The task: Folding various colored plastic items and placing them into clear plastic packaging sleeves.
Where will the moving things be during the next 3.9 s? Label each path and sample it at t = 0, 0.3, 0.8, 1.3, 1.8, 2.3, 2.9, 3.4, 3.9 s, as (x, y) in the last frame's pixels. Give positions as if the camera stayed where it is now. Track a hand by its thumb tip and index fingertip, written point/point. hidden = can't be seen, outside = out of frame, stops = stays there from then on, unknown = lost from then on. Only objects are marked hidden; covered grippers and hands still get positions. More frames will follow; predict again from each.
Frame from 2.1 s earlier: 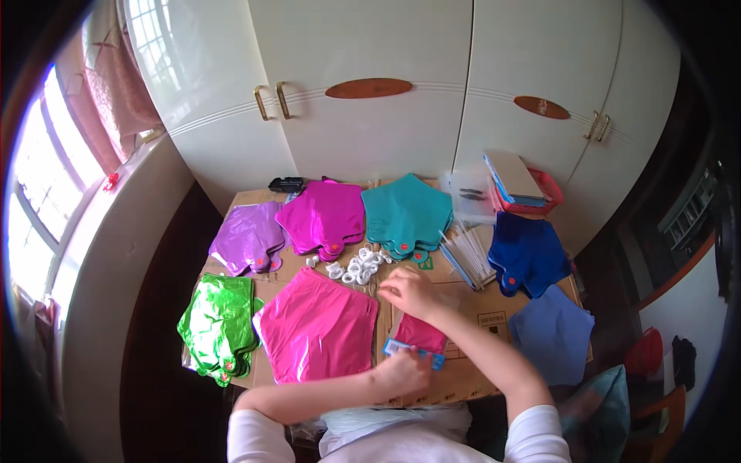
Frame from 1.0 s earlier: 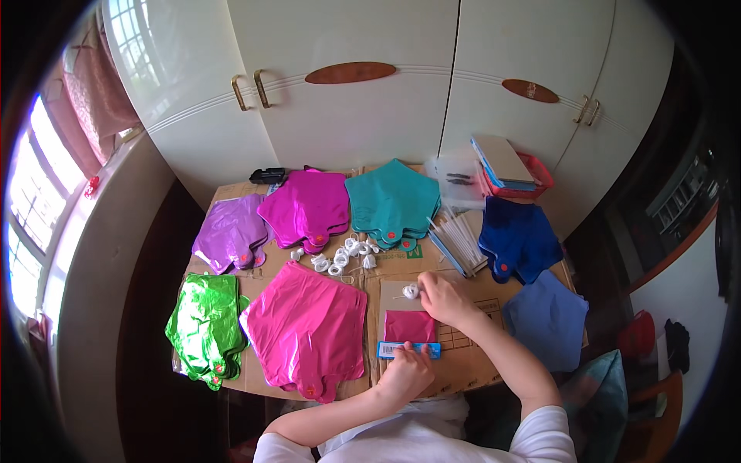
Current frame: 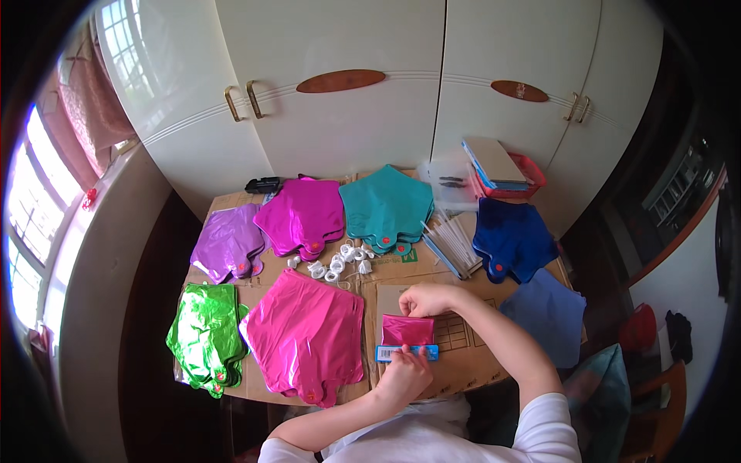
backing card with folded pink balloons: (408, 328) (407, 328) (406, 330) (403, 326) (404, 326) (405, 325) (405, 319) (397, 347) (412, 360)
clear plastic sleeve: hidden hidden hidden hidden (444, 188) (456, 176) (490, 324) (476, 323) (463, 318)
left hand: (413, 367)/(418, 349) (412, 365)/(418, 349) (412, 365)/(418, 348) (415, 364)/(417, 351) (411, 367)/(409, 356) (413, 364)/(411, 354) (403, 357)/(408, 348) (382, 384)/(388, 380) (391, 389)/(400, 389)
right hand: (410, 319)/(406, 316) (403, 323)/(404, 321) (370, 309)/(369, 292) (397, 240)/(389, 228) (450, 201)/(448, 200) (457, 175)/(455, 171) (470, 346)/(471, 345) (450, 324)/(450, 319) (434, 336)/(432, 326)

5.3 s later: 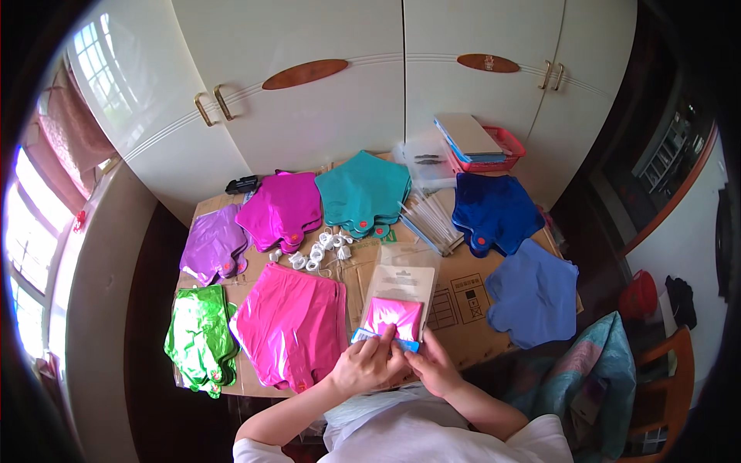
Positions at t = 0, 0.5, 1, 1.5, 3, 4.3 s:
backing card with folded pink balloons: (395, 310) (395, 299) (389, 306) (381, 293) (384, 293) (377, 326)
clear plastic sleeve: (401, 289) (397, 287) (389, 292) (380, 284) (388, 287) (382, 321)
left hand: (390, 351)/(392, 347) (363, 333)/(359, 319) (360, 327)/(362, 328) (354, 327)/(357, 329) (371, 333)/(375, 326) (345, 355)/(348, 347)
right hand: (408, 349)/(404, 323) (416, 330)/(407, 318) (417, 329)/(410, 315) (412, 324)/(415, 320) (391, 339)/(394, 322) (430, 311)/(435, 296)

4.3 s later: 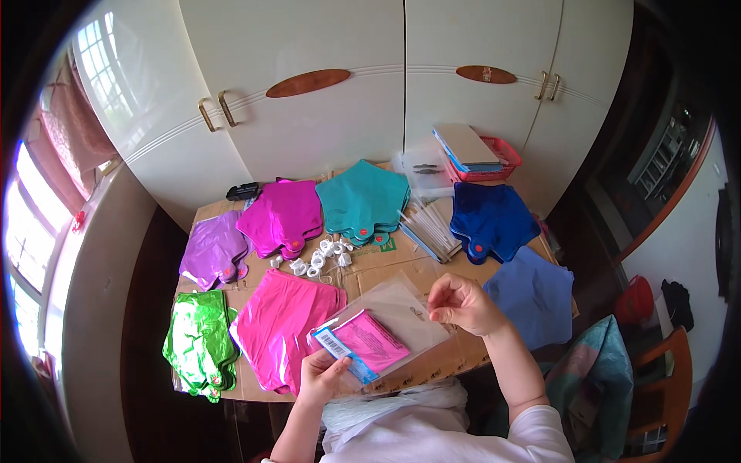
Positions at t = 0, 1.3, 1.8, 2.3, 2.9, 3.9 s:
backing card with folded pink balloons: (377, 331) (385, 328) (451, 317) (424, 334) (404, 314) (404, 314)
clear plastic sleeve: (382, 326) (382, 327) (451, 315) (424, 334) (405, 315) (405, 315)
clear plastic sleeve: (389, 363) (389, 363) (389, 363) (292, 238) (423, 141) hidden
left hand: (346, 360)/(349, 352) (356, 361)/(353, 361) (395, 393)/(394, 369) (282, 260)/(285, 257) (406, 131)/(413, 118) (353, 301)/(361, 286)
right hand: (430, 315)/(435, 301) (426, 309)/(424, 299) (475, 286)/(472, 282) (425, 296)/(420, 292) (440, 230)/(441, 226) (415, 294)/(411, 280)

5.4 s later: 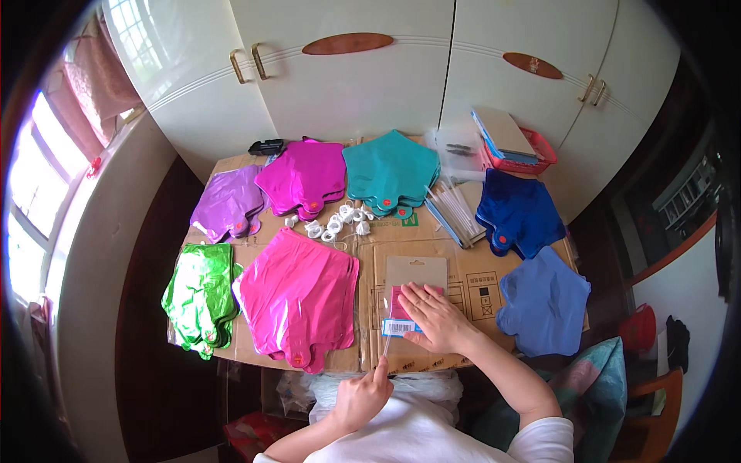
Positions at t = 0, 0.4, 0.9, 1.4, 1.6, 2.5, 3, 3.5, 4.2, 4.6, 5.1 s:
backing card with folded pink balloons: (416, 294) (416, 294) (416, 294) (416, 294) (416, 294) (412, 314) (409, 319) (411, 316) (415, 325) (431, 360) (432, 351)
clear plastic sleeve: (416, 294) (416, 294) (416, 294) (415, 294) (414, 293) (413, 314) (410, 318) (412, 316) (415, 325) (431, 360) (433, 348)
white plastic straw: (386, 344) (386, 311) (389, 296) (389, 296) (389, 296) (385, 313) (382, 320) (383, 316) (384, 323) hidden hidden
left hand: (386, 380)/(382, 361) (389, 348)/(382, 346) (391, 352)/(396, 342) (436, 355)/(433, 349) (437, 355)/(434, 349) (360, 369)/(381, 360) (372, 368)/(374, 367) (379, 355)/(372, 355) (387, 362)/(366, 345) (390, 380)/(376, 372) (391, 378)/(380, 375)
right hand: (403, 333)/(402, 295) (402, 332)/(402, 296) (418, 321)/(401, 296) (412, 324)/(396, 296) (413, 325)/(397, 296) (429, 357)/(424, 347) (426, 378)/(427, 358) (421, 356)/(429, 341) (419, 365)/(448, 322) (418, 380)/(454, 369) (432, 395)/(460, 365)

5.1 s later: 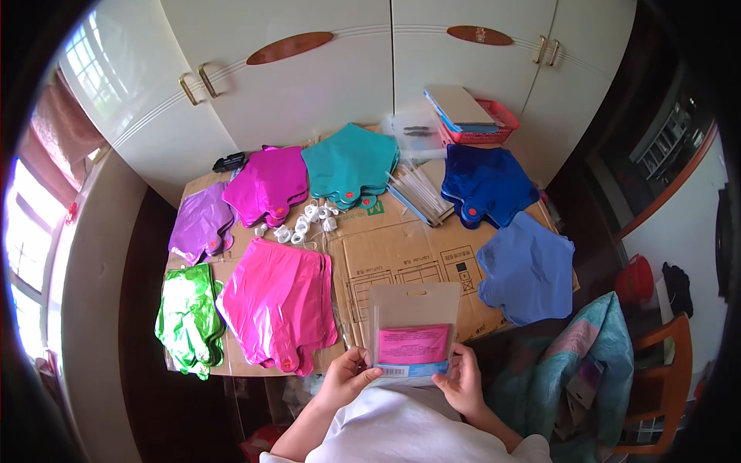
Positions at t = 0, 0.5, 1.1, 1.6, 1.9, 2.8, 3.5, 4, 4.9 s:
backing card with folded pink balloons: (413, 335) (423, 332) (597, 368) (583, 392) stops
clear plastic sleeve: (413, 332) (423, 329) (597, 368) (583, 392) stops
pink star foil balloon: (278, 301) (278, 301) (278, 301) (278, 301) (278, 301) (275, 294) (360, 169) (397, 273) (395, 276)
light blue star foil balloon: (526, 269) (526, 269) (526, 269) (526, 269) (526, 269) (526, 269) (526, 269) (526, 269) (540, 261)
left hand: (382, 369)/(370, 367) (384, 364)/(383, 369) (381, 342)/(394, 335) (356, 402)/(360, 399) (288, 393)/(290, 391) (247, 365)/(243, 353) (270, 332)/(246, 312) (368, 314)/(376, 287) (484, 289)/(498, 266)
right hand: (428, 379)/(450, 345) (431, 366)/(428, 358) (581, 381)/(583, 362) (456, 343)/(449, 316) (308, 349)/(299, 330) (263, 327)/(267, 327) (404, 279)/(402, 264) (376, 338)/(384, 317) (506, 263)/(506, 264)

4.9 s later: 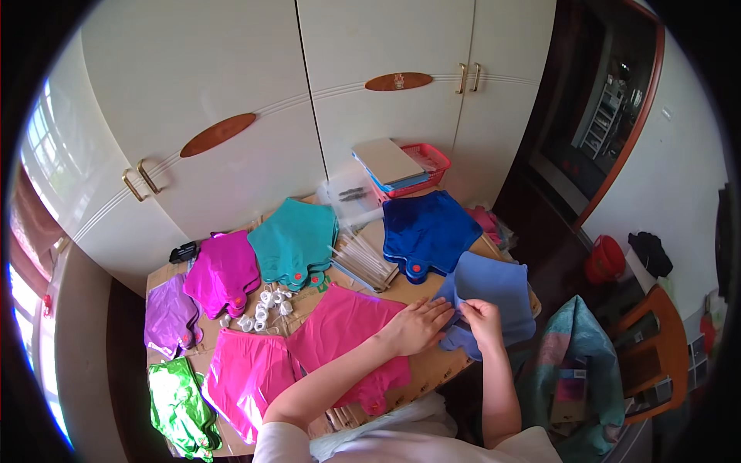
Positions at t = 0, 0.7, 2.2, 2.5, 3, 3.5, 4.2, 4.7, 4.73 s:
light blue star foil balloon: (492, 295) (569, 246) (430, 224) (450, 207) (449, 139) (305, 238) (307, 232) (348, 209) (346, 200)
dark blue star foil balloon: (430, 233) (430, 233) (397, 238) (432, 223) (387, 145) (263, 244) (268, 237) (349, 123) (347, 114)
teal star foil balloon: (293, 240) (293, 240) (293, 240) (293, 240) (293, 240) (293, 240) (280, 257) (329, 158) (327, 147)
left hand: (442, 336)/(451, 311) (447, 346)/(450, 318) (393, 265)/(390, 250) (398, 268)/(403, 251) (373, 252)/(367, 238) (253, 288)/(249, 282) (278, 281)/(271, 262) (288, 279)/(286, 269) (287, 279)/(285, 269)
right hand: (460, 304)/(460, 305) (555, 215)/(555, 205) (401, 242)/(403, 246) (459, 206)/(460, 210) (396, 170)/(392, 168) (276, 280)/(282, 273) (276, 262)/(281, 261) (343, 135)/(345, 135) (336, 132)/(339, 130)

